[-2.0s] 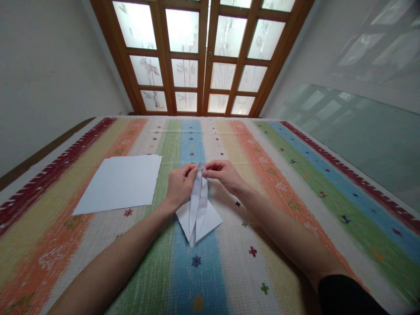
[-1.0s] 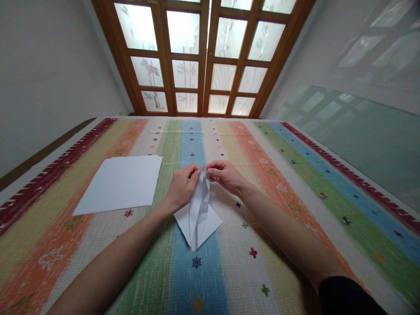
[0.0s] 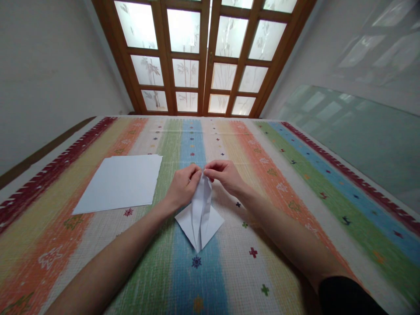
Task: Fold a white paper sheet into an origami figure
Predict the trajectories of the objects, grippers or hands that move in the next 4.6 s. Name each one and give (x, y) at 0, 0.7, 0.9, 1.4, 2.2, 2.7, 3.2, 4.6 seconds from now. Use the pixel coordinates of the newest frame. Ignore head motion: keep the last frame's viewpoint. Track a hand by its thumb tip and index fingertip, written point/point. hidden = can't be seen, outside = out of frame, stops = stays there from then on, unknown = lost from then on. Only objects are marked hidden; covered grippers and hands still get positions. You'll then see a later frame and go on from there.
folded white origami paper: (199, 215) (200, 215) (200, 215) (198, 216) (187, 221) (196, 221) (194, 223) (201, 209)
left hand: (201, 171)/(200, 181) (201, 172)/(203, 181) (202, 172)/(203, 180) (204, 176)/(203, 175) (198, 174)/(199, 177) (195, 175)/(199, 178) (200, 173)/(202, 177) (195, 165)/(197, 170)
right hand: (202, 172)/(205, 173) (203, 169)/(203, 171) (202, 169)/(204, 172) (202, 169)/(202, 171) (199, 175)/(204, 169) (196, 178)/(205, 171) (197, 177)/(207, 171) (194, 185)/(202, 182)

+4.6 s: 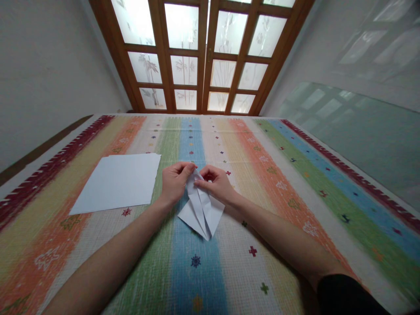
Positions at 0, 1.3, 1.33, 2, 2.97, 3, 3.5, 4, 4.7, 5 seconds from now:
folded white origami paper: (200, 208) (193, 202) (193, 202) (191, 204) (195, 203) (196, 203) (198, 200) (197, 202) stops
left hand: (194, 164)/(196, 169) (194, 168)/(197, 174) (195, 170)/(197, 174) (194, 168)/(200, 178) (194, 168)/(193, 171) (194, 169)/(193, 171) (190, 166)/(193, 168) (197, 169)/(198, 172) stops
right hand: (193, 184)/(201, 181) (196, 185)/(203, 188) (197, 184)/(204, 188) (195, 191)/(202, 192) (198, 184)/(200, 184) (198, 183)/(201, 184) (202, 179)/(203, 180) (199, 170)/(199, 173) (196, 178)/(201, 183) (195, 181)/(198, 183)

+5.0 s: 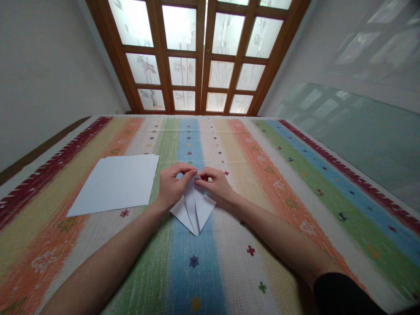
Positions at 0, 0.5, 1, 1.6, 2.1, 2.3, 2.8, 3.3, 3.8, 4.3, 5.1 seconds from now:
folded white origami paper: (194, 205) (190, 216) (188, 217) (182, 209) (192, 213) (199, 218) (205, 187) (205, 186) (202, 190) (202, 190) (198, 192)
left hand: (195, 171)/(197, 173) (189, 167)/(190, 169) (192, 169)/(194, 172) (183, 163)/(186, 165) (186, 177)/(196, 169) (191, 199)/(193, 201) (194, 188)/(190, 191) (201, 191)/(202, 192) (197, 190)/(190, 199) (202, 194)/(194, 192) (199, 177)/(201, 177)
right hand: (193, 181)/(196, 183) (191, 182)/(196, 185) (192, 180)/(195, 187) (190, 188)/(195, 192) (194, 191)/(195, 190) (193, 193)/(191, 194) (224, 160)/(222, 160) (209, 194)/(212, 194) (207, 188)/(214, 195) (207, 187)/(210, 191) (201, 188)/(201, 185)

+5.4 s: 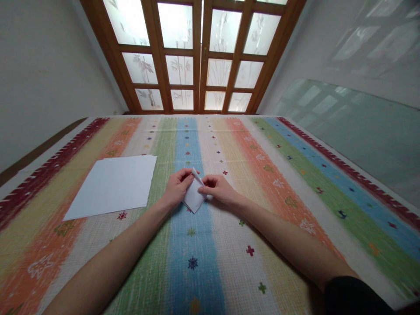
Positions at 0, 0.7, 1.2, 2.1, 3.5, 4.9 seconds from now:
folded white origami paper: (194, 193) (192, 196) (193, 198) (195, 202) (192, 197) (192, 195)
left hand: (196, 176)/(199, 175) (194, 173)/(197, 172) (196, 173)/(198, 175) (192, 175)/(195, 176) (195, 213)/(203, 203) (190, 217)/(199, 215)
right hand: (198, 191)/(200, 189) (196, 194)/(200, 196) (197, 196)/(205, 198) (196, 184)/(198, 187) (191, 177)/(192, 178) (204, 185)/(191, 178)

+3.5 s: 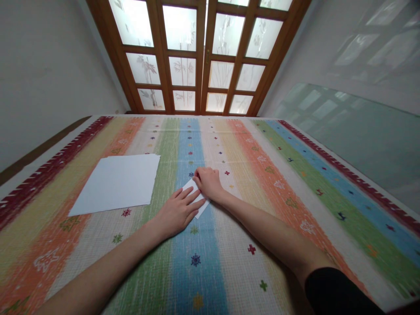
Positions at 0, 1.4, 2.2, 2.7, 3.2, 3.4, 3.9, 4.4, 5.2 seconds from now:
folded white origami paper: (195, 196) (195, 194) (195, 184) (201, 182) (213, 205) (215, 210) (213, 209) (211, 190) (212, 189)
left hand: (197, 211)/(205, 202) (193, 215)/(202, 214) (187, 195)/(187, 196) (191, 204)/(185, 192) (205, 221)/(213, 199) (210, 225)/(213, 201) (206, 233)/(212, 199) (205, 209)/(205, 184) (204, 208)/(205, 177)
right hand: (194, 176)/(195, 177) (206, 184)/(194, 177) (209, 193)/(205, 194) (218, 196)/(213, 199) (241, 183)/(235, 181) (223, 207)/(217, 192) (224, 232)/(219, 206) (227, 200)/(228, 197) (234, 195)/(228, 179)

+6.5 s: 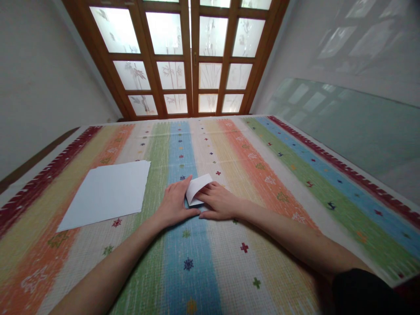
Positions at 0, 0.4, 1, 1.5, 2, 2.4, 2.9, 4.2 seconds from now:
folded white origami paper: (198, 188) (198, 188) (203, 185) (207, 186) (208, 185) (210, 186) stops
left hand: (198, 210)/(193, 177) (198, 207)/(194, 177) (200, 195)/(195, 196) (201, 190)/(198, 191) (205, 199)/(200, 193) (205, 191)/(202, 193) stops
right hand: (199, 219)/(191, 200) (197, 217)/(191, 197) (212, 219)/(205, 202) (221, 206)/(216, 204) (219, 206)/(214, 204) (221, 205)/(215, 205) (222, 206)/(218, 206) (223, 203)/(219, 204)

